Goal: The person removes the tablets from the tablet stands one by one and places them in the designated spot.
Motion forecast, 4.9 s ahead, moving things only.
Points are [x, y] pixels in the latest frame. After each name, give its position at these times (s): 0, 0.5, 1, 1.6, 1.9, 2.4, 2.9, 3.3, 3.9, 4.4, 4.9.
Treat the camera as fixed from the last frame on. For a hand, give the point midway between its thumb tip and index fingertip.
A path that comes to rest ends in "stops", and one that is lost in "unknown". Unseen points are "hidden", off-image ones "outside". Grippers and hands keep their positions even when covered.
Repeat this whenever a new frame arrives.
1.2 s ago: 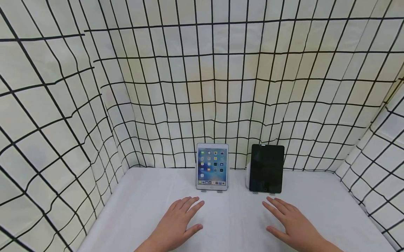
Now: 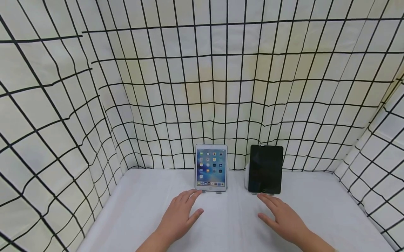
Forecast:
left hand: [195, 198] [195, 195] [193, 191] [190, 182] [188, 178] [185, 172] [183, 166] [184, 164] [188, 162] stops
right hand: [249, 204] [243, 200] [240, 195] [237, 187] [234, 184] [229, 178] [224, 171] [222, 168] [220, 162] stops

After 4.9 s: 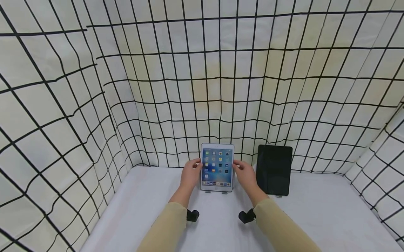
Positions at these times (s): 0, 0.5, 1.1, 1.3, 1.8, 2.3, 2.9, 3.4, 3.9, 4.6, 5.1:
white tablet with lit screen: [217, 167] [217, 169] [217, 168] [217, 169] [217, 169] [218, 170] [220, 173] [223, 176] [224, 180] [222, 189] [218, 199]
left hand: [194, 160] [193, 163] [193, 165] [194, 164] [192, 164] [193, 164] [195, 166] [196, 169] [197, 171] [195, 180] [191, 189]
right hand: [225, 162] [224, 166] [225, 166] [226, 166] [225, 166] [227, 166] [229, 168] [232, 170] [233, 173] [232, 180] [227, 190]

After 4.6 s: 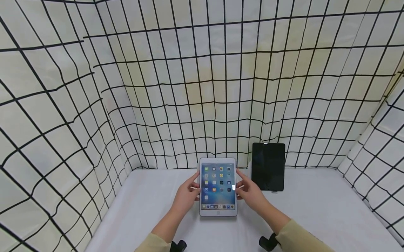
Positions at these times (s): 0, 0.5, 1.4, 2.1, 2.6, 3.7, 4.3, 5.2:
white tablet with lit screen: [218, 187] [215, 197] [210, 216] [210, 220] stops
left hand: [192, 179] [189, 188] [185, 207] [186, 212] [187, 212] [187, 212] [191, 206] [206, 200]
right hand: [228, 178] [223, 187] [220, 207] [220, 213] [220, 212] [220, 211] [229, 208] [253, 203]

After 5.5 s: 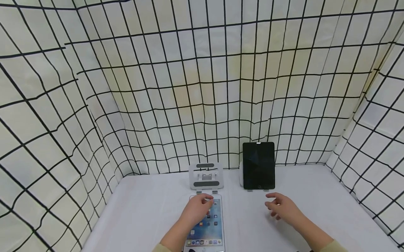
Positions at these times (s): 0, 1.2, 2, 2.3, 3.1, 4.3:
left hand: [206, 199] [223, 182] [231, 168] [231, 162] [235, 159] [235, 161]
right hand: [257, 199] [271, 182] [268, 163] [267, 162] [265, 160] [267, 163]

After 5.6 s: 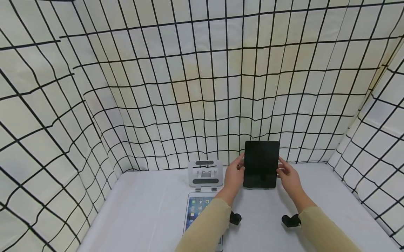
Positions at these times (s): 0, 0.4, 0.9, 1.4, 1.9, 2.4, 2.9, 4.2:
black tablet with dark screen: [261, 165] [261, 167] [262, 171] [263, 177] [264, 187] [263, 199] [265, 210] [271, 222]
left hand: [236, 159] [235, 161] [236, 163] [236, 169] [236, 179] [235, 191] [236, 201] [242, 213]
right hand: [270, 162] [270, 164] [272, 166] [272, 171] [271, 181] [272, 191] [273, 202] [278, 212]

